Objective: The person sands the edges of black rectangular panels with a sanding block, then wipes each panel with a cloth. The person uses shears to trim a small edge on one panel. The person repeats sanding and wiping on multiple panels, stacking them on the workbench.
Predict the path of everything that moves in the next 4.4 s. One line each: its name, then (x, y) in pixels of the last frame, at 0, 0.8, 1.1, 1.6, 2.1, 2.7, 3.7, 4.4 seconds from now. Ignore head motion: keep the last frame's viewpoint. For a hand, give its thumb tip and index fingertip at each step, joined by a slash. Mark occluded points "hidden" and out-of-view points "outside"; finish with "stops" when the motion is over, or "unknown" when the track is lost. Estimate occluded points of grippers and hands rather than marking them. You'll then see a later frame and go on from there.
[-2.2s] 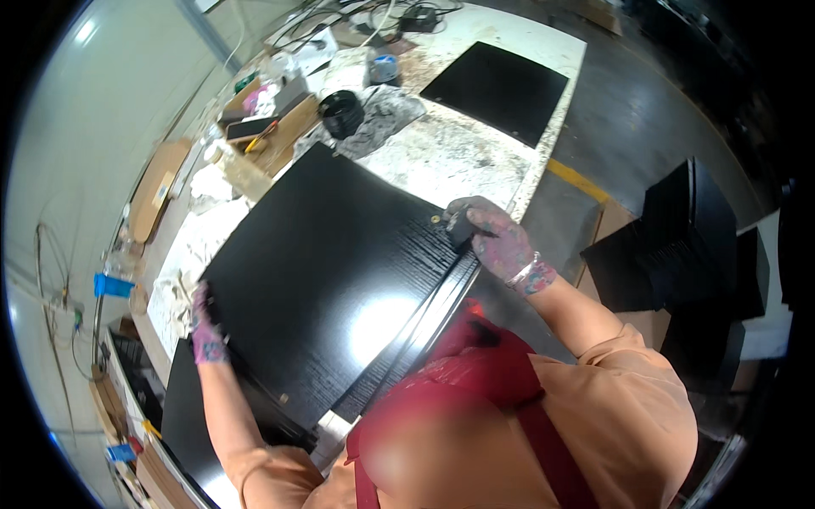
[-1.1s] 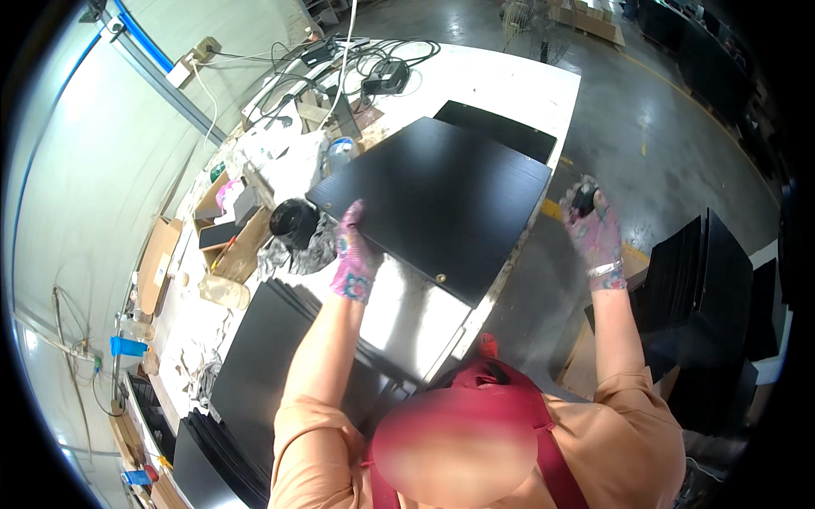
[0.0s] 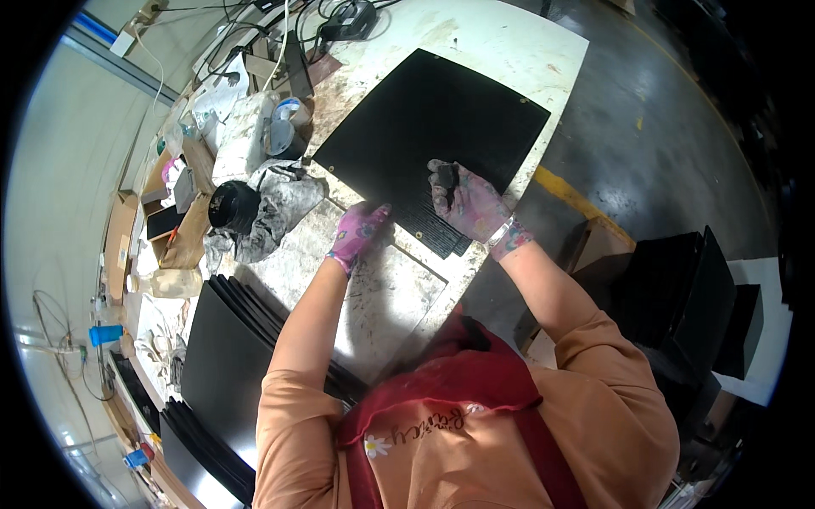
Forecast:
small dark sanding block: (446, 178) (303, 242) (290, 241) (242, 186) (223, 193) (225, 190) (230, 189) (235, 173)
left hand: (388, 204)/(386, 215) (212, 247)/(207, 241) (236, 217)/(225, 204) (202, 223)/(200, 222) (197, 228)/(190, 231) (194, 225)/(198, 228) (203, 220)/(197, 218) (213, 220)/(200, 213)
right hand: (457, 164)/(437, 164) (311, 228)/(295, 233) (297, 228)/(286, 231) (239, 187)/(241, 173) (219, 199)/(224, 178) (223, 200)/(230, 181) (227, 185)/(235, 171) (234, 166)/(232, 165)

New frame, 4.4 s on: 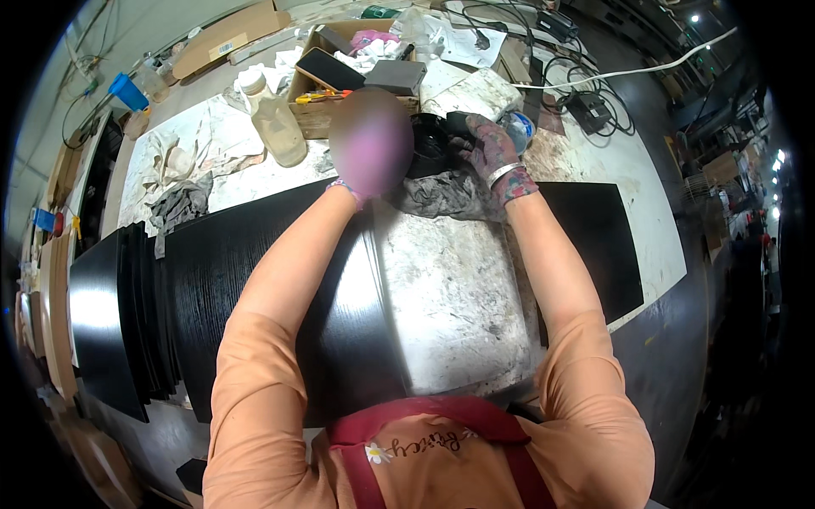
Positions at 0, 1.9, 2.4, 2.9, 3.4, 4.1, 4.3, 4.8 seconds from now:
small dark sanding block: (458, 123) (479, 176) (249, 177) (180, 211) (192, 209) (338, 160) (370, 151) (366, 154)
left hand: (400, 131)/(397, 113) (389, 186)/(389, 164) (237, 280)/(234, 261) (238, 281)/(236, 266) (235, 281)/(236, 267) (224, 280)/(227, 267) (221, 280)/(224, 267) (217, 275)/(220, 262)
right hand: (469, 120)/(462, 115) (490, 169)/(485, 164) (241, 169)/(239, 160) (170, 212)/(176, 196) (186, 211)/(185, 198) (330, 160)/(324, 149) (364, 150)/(365, 132) (353, 151)/(373, 138)

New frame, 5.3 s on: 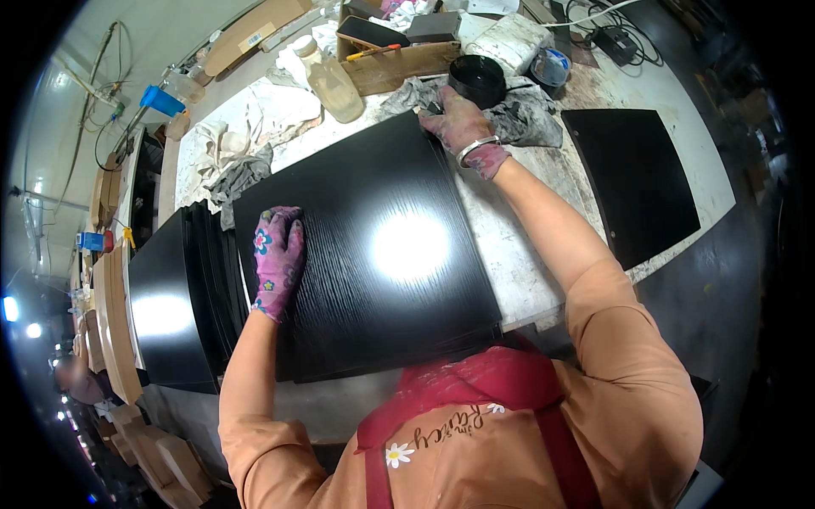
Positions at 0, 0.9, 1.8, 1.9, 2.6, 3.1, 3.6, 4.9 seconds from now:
small dark sanding block: (430, 112) (522, 295) (471, 338) (436, 349) (294, 377) (232, 357) (262, 377) (234, 291)
left hand: (296, 225)/(297, 213) (298, 210)/(298, 200) (314, 209)/(317, 187) (319, 213)/(321, 189) (316, 236)/(316, 209) (382, 351)/(356, 308) (380, 350)/(354, 312) (374, 352)/(358, 316)
right hand: (421, 115)/(440, 101) (509, 301)/(529, 286) (454, 333)/(475, 323) (424, 345)/(444, 336) (282, 381)/(286, 359) (240, 367)/(233, 355) (269, 381)/(264, 383) (241, 296)/(238, 300)

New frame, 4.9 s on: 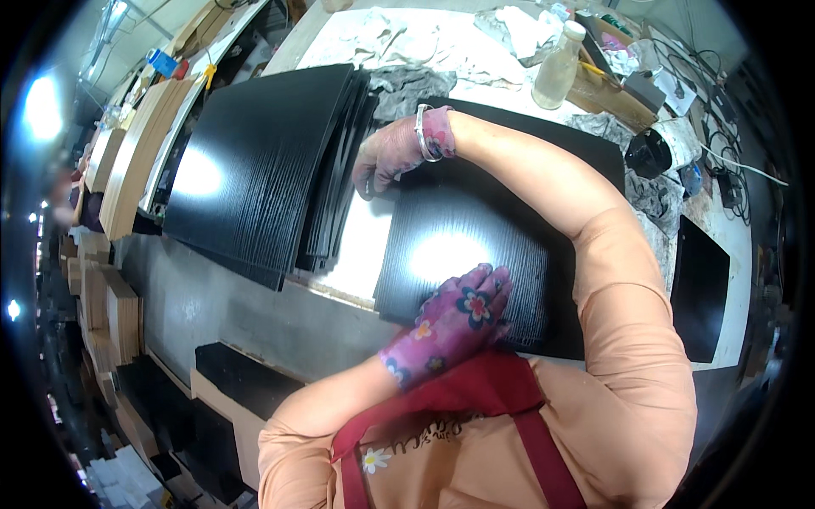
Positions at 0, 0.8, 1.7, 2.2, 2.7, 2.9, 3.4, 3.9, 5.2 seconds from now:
black wood-grain panel: (494, 227) (494, 227) (510, 222) (504, 215) (529, 177) (546, 140) (511, 272) (510, 237) (519, 237)
small dark sanding block: (371, 185) (431, 64) (630, 218) (646, 225) (682, 208) (715, 194) (667, 321) (670, 256) (460, 79)
left hand: (499, 325)/(506, 283) (496, 322)/(502, 281) (391, 108)/(400, 122) (409, 75)/(412, 84) (423, 79)/(428, 78) outside (300, 181)/(324, 148) (355, 222)/(367, 196) (537, 228)/(548, 192)
right hand: (380, 195)/(365, 197) (431, 66)/(418, 63) (645, 214)/(640, 204) (653, 229)/(645, 208) (696, 214)/(673, 188) (727, 205)/(712, 172) (684, 315)/(683, 290) (683, 255)/(676, 238) (457, 74)/(455, 66)

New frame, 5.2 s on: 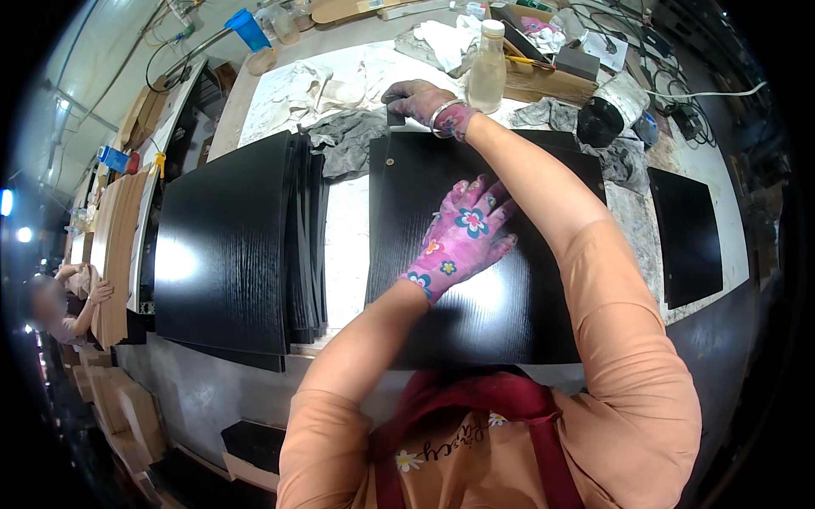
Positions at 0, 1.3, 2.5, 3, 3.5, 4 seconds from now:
small dark sanding block: (396, 112) (603, 151) (625, 301) (562, 382) hidden hidden
left hand: (510, 239)/(510, 200) (489, 232)/(501, 195) (500, 222)/(505, 187) (483, 225)/(497, 185) stops
right hand: (391, 109)/(388, 100) (605, 140)/(604, 132) (618, 302)/(625, 297) (548, 385)/(568, 366) (369, 373)/(367, 355) (449, 370)/(457, 358)

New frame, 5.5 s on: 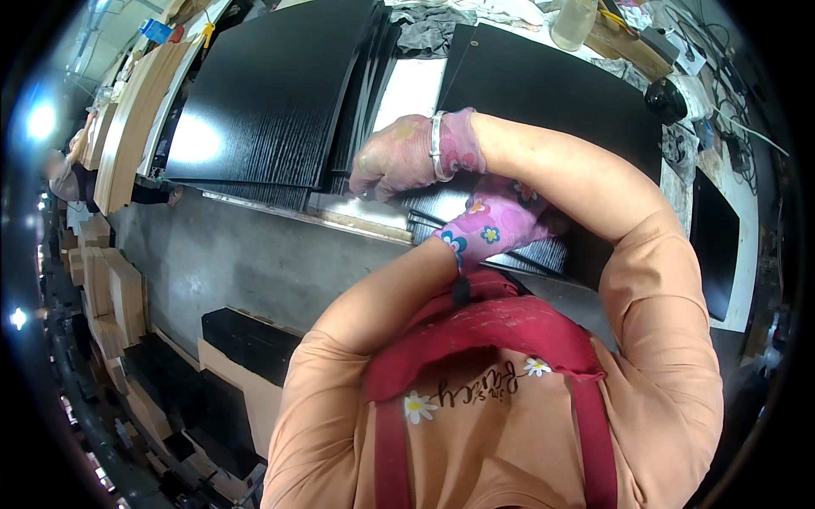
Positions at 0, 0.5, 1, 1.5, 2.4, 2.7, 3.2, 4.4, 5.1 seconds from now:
black wood-grain panel: (541, 146) (541, 146) (541, 146) (541, 146) (589, 182) (695, 226) (728, 265) (723, 223) (723, 223)
small dark sanding block: (368, 190) (427, 77) (472, 11) (681, 170) (655, 303) (717, 377) (713, 325) (485, 18) (497, 25)
left hand: (554, 228)/(551, 186) (556, 232)/(568, 178) (554, 235)/(567, 178) (409, 200)/(387, 159) (452, 181)/(455, 160) (644, 227)/(640, 220) (699, 273)/(692, 271) (551, 121)/(557, 86) (546, 121)/(552, 88)
right hand: (386, 198)/(365, 192) (442, 81)/(427, 82) (478, 13)/(467, 11) (691, 166)/(682, 149) (671, 303)/(662, 289) (722, 380)/(725, 362) (719, 332)/(720, 317) (484, 12)/(480, 7) (492, 24)/(488, 21)

